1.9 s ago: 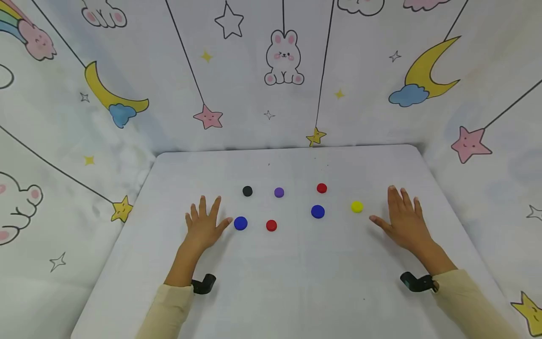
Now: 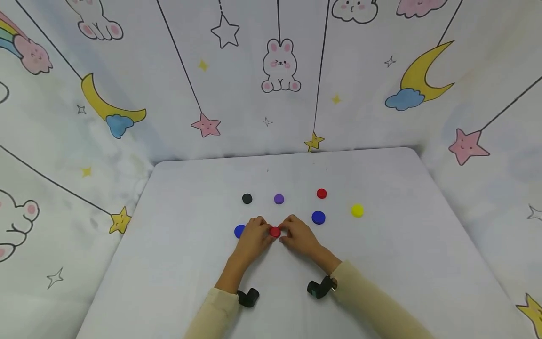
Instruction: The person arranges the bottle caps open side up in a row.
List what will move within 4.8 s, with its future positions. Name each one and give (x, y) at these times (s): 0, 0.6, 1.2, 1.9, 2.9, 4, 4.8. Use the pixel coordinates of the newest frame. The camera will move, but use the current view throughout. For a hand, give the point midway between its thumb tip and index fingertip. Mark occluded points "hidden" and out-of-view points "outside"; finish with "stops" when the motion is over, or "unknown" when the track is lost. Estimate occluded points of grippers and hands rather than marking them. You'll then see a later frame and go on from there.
red bottle cap: (275, 232) (278, 217) (283, 209) (282, 209) (280, 226) (247, 259) (240, 255)
left hand: (275, 234) (279, 221) (285, 209) (284, 211) (279, 229) (247, 264) (240, 260)
right hand: (281, 235) (281, 220) (286, 211) (286, 211) (281, 230) (248, 264) (242, 259)

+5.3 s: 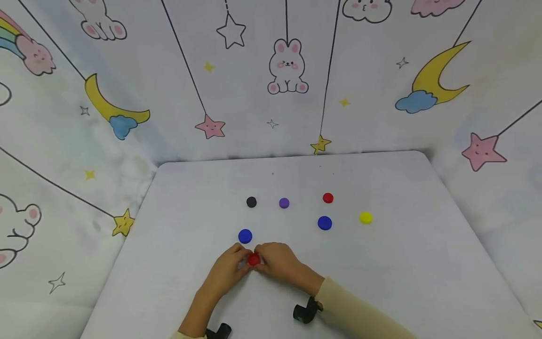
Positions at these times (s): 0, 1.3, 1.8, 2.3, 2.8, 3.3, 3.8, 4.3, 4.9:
left hand: (253, 264) (305, 230) (316, 225) (321, 227) (324, 225) (322, 226) (321, 222) stops
right hand: (256, 263) (329, 230) (331, 229) (330, 228) (329, 226) (326, 228) (323, 224) stops

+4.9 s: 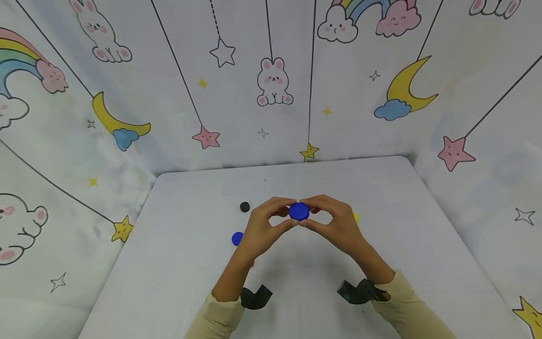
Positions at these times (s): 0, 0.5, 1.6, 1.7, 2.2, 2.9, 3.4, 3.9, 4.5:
blue bottle cap: (299, 211) (296, 209) (293, 217) (291, 221) (280, 243) (268, 256) (265, 260) stops
left hand: (299, 214) (296, 211) (290, 218) (289, 224) (280, 246) (266, 259) (264, 262) (260, 264) (269, 245)
right hand: (303, 214) (299, 211) (295, 221) (293, 225) (281, 247) (271, 260) (267, 264) (262, 264) (292, 240)

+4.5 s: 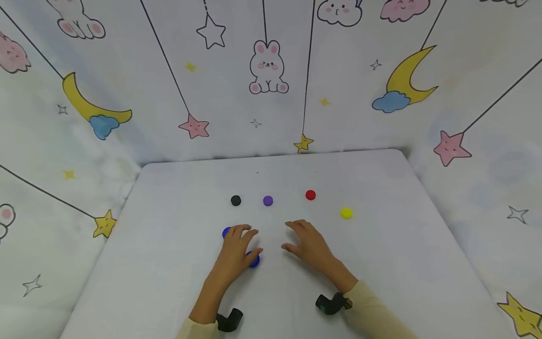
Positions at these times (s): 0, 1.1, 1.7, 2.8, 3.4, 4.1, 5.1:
yellow bottle cap: (346, 213) (346, 213) (344, 213) (315, 200) (293, 206) (281, 205) (283, 241)
left hand: (262, 243) (333, 219) (344, 213) (316, 202) (295, 209) (282, 212) (286, 243)
right hand: (285, 237) (353, 215) (348, 214) (317, 201) (296, 209) (287, 209) (287, 244)

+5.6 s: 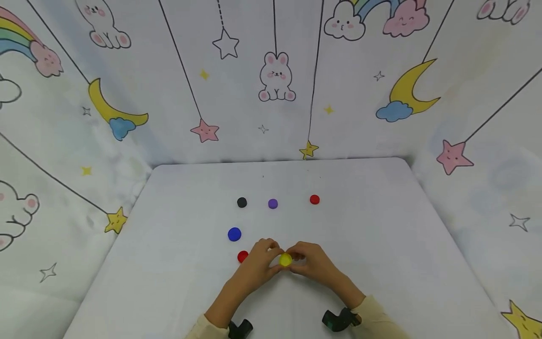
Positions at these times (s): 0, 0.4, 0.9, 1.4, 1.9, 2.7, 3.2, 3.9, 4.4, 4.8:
yellow bottle cap: (286, 260) (281, 263) (276, 261) (271, 261) stops
left hand: (286, 263) (282, 265) (275, 264) (268, 264) (266, 262) (275, 222) (309, 203) (315, 205) (321, 202) (322, 200)
right hand: (288, 263) (283, 265) (278, 264) (272, 264) (269, 262) (313, 220) (325, 206) (320, 206) (323, 203) (322, 201)

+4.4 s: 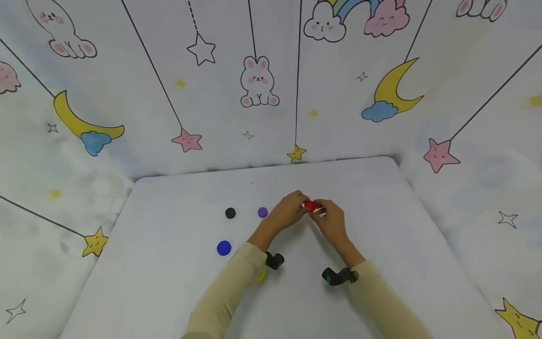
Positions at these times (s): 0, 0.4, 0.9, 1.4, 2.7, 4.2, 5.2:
red bottle cap: (311, 205) (309, 205) (294, 213) (282, 217) (280, 227) (277, 263) (279, 273)
left hand: (311, 208) (311, 208) (297, 215) (283, 218) (280, 221) (278, 265) (278, 274)
right hand: (313, 209) (311, 209) (298, 215) (287, 218) (283, 226) (279, 265) (281, 274)

